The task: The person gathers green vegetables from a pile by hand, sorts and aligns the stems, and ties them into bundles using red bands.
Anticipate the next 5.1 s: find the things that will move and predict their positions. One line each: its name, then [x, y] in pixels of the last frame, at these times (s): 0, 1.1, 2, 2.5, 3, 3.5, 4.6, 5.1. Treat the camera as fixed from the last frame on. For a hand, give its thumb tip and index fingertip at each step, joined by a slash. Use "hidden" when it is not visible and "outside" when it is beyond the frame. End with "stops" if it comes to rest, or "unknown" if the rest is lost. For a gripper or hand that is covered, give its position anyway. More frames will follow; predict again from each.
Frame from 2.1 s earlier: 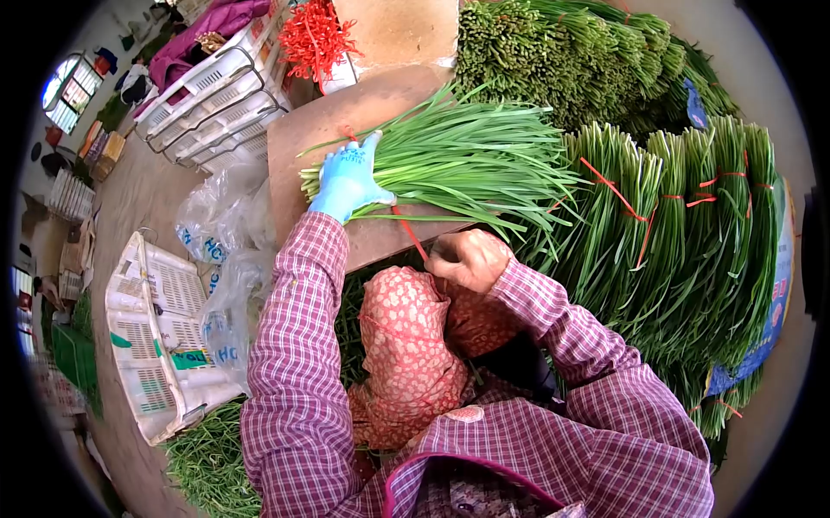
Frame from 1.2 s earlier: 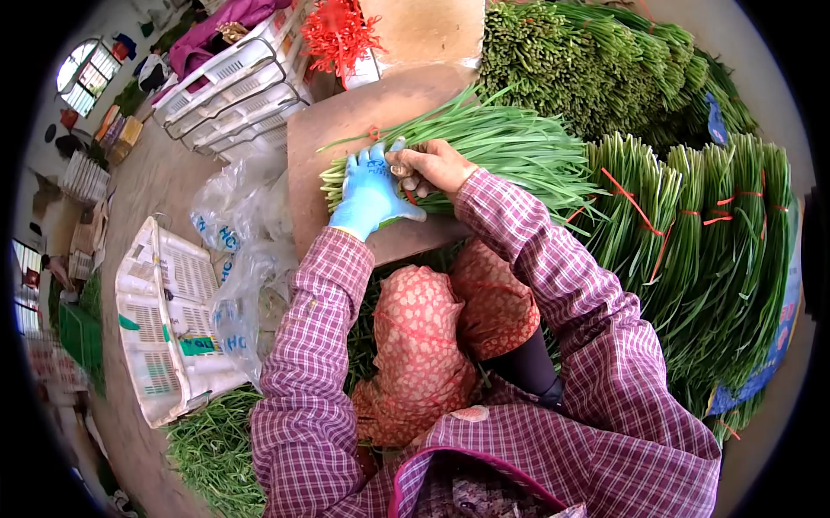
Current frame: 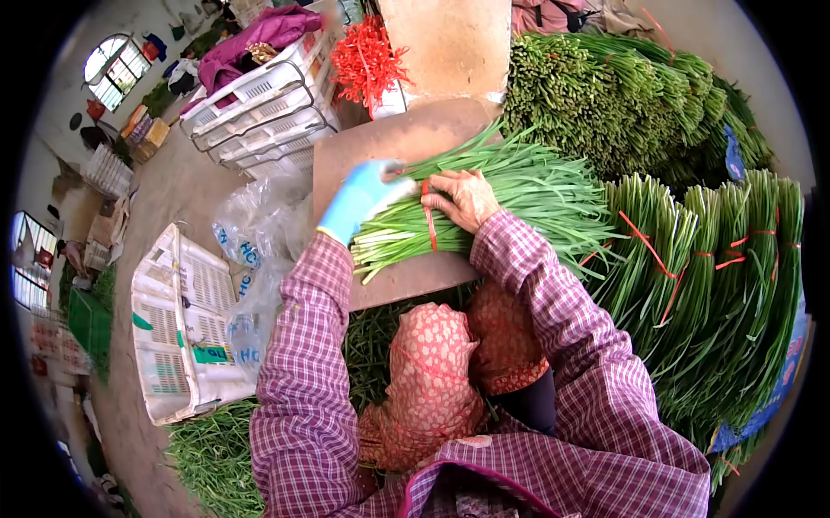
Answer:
bunch of green garlic chives: [477, 201] [492, 213] [486, 248] [489, 242] [486, 246] [483, 234] [467, 213] [462, 222]
red tie band: [429, 220] [432, 246] [429, 256] [434, 262] [434, 265] [433, 259] [423, 190] [422, 222]
left hand: [419, 189]/[400, 169] [424, 182]/[416, 184] [416, 235]/[410, 228] [420, 255]/[419, 241] [449, 291]/[429, 250] [444, 291]/[408, 221] [423, 212]/[417, 210] [396, 237]/[374, 216]
right hand: [424, 201]/[428, 190] [430, 234]/[431, 221] [425, 256]/[442, 255] [427, 258]/[444, 254] [436, 259]/[458, 242] [427, 237]/[433, 231] [425, 157]/[424, 163] [423, 189]/[421, 198]

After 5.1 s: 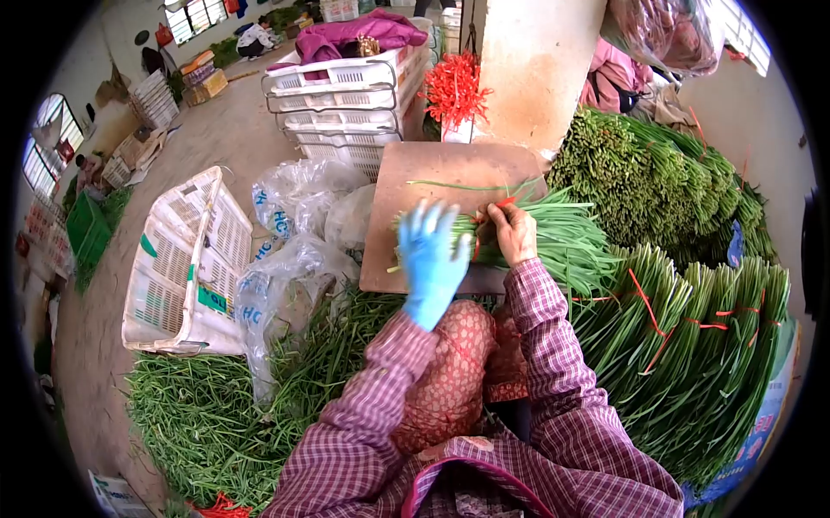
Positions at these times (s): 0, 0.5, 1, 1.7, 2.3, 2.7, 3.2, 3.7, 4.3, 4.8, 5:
bunch of green garlic chives: [512, 240] [428, 235] [411, 122] [403, 136] [435, 137] [504, 210] [505, 239] [499, 243] [505, 235] [502, 238] [494, 241]
red tie band: [481, 231] [474, 219] [432, 191] [469, 210] [462, 214] [463, 223] [472, 233] [460, 230] [456, 223] [460, 231] [460, 232]
left hand: [464, 233]/[452, 211] [401, 275]/[465, 284] [351, 119]/[369, 85] [443, 230]/[431, 207] [439, 175]/[438, 162] [513, 156]/[498, 143] [421, 281]/[422, 200] [428, 269]/[435, 197] [444, 260]/[432, 216] [443, 246]/[424, 190] [376, 215]/[377, 202]
right hand: [491, 204]/[485, 212] [487, 185]/[467, 189] [473, 131]/[456, 137] [481, 188]/[468, 191] [492, 190]/[478, 191] [493, 230]/[480, 225] [467, 200]/[459, 202] [458, 185]/[447, 187] [442, 271]/[413, 271] [449, 197]/[456, 196] [453, 195]/[456, 191]

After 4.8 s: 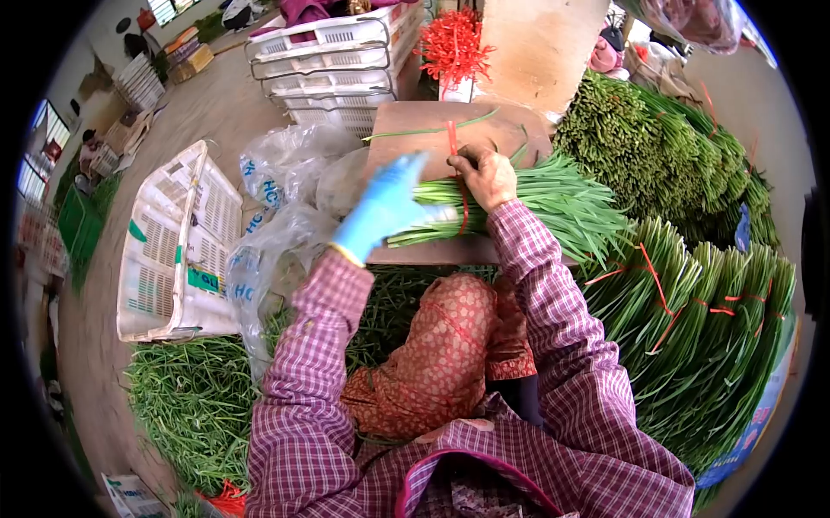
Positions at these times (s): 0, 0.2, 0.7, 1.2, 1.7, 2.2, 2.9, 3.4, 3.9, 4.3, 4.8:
single garlic chive stalk: hidden hidden hidden [383, 179] [245, 36] [540, 90] [508, 194] [499, 186] hidden hidden hidden
left hand: [446, 214]/[423, 152] [370, 181]/[370, 166] [382, 202]/[380, 194] [345, 177]/[343, 167] [151, 46]/[149, 38] [485, 94]/[467, 51] [458, 174]/[449, 172] [453, 173]/[451, 173] [461, 176]/[455, 177] [462, 174]/[457, 170] [435, 190]/[429, 183]
right hand: [452, 160]/[458, 158] [455, 157]/[458, 154] [453, 155]/[453, 155] [459, 155]/[461, 159] [467, 134]/[472, 125] [553, 102]/[539, 90] [508, 200]/[505, 191] [499, 193]/[499, 186] [483, 193]/[483, 186] [462, 186]/[474, 175] [461, 177]/[467, 177]

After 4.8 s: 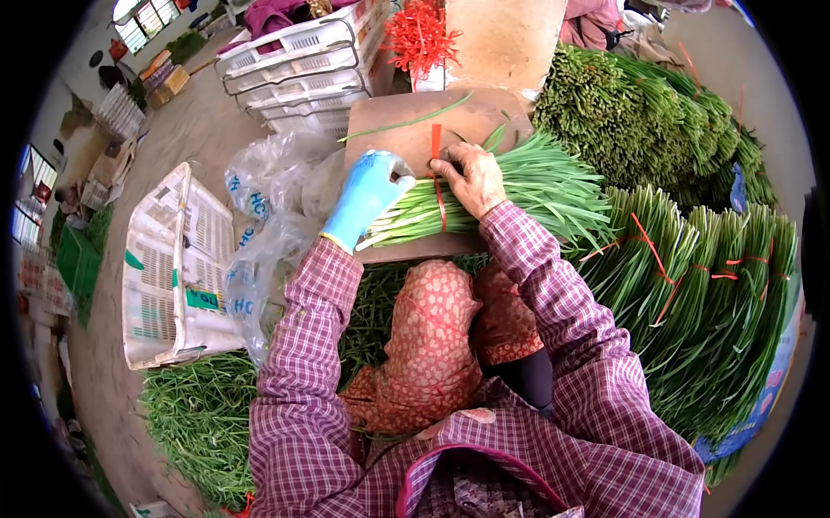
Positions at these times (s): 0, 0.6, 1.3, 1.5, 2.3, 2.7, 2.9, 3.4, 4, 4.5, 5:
bunch of green garlic chives: [482, 198] [482, 198] [483, 192] [479, 193] [486, 192] [489, 189] [490, 189] [492, 188] [383, 139] [193, 276] [166, 304]
red tie band: [438, 194] [437, 190] [432, 185] [436, 189] [435, 180] [431, 173] [433, 177] [437, 213] [355, 238] [248, 349] [223, 331]
left hand: [408, 183]/[402, 177] [365, 204]/[357, 191] [428, 236]/[414, 184] [415, 235]/[399, 166] [443, 229]/[419, 169] [443, 231]/[421, 184] [440, 229]/[420, 185] [439, 218]/[423, 186] [370, 232]/[374, 219] [188, 326]/[198, 291] [170, 335]/[174, 305]
right hand: [432, 167]/[439, 165] [432, 160]/[440, 160] [419, 152]/[430, 152] [426, 147]/[430, 148] [436, 141]/[430, 146] [428, 125]/[418, 131] [427, 124]/[418, 131] [426, 252]/[427, 253] [400, 222]/[396, 212] [226, 339]/[244, 250] [241, 360]/[241, 342]

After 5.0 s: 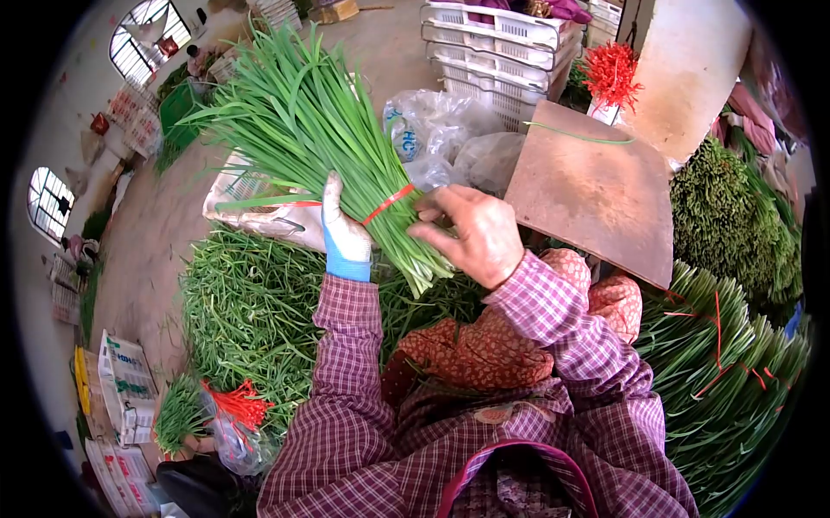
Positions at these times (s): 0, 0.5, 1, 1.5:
bunch of green garlic chives: [335, 155] [304, 167] [293, 170] [662, 136]
red tie band: [386, 205] [350, 207] [329, 214] [534, 239]
left hand: [331, 178]/[346, 159] [282, 187]/[292, 166] [277, 199]/[295, 174] [559, 198]/[553, 141]
right hand: [422, 226]/[432, 210] [437, 299]/[435, 291] [450, 249]/[470, 205] [627, 227]/[635, 172]

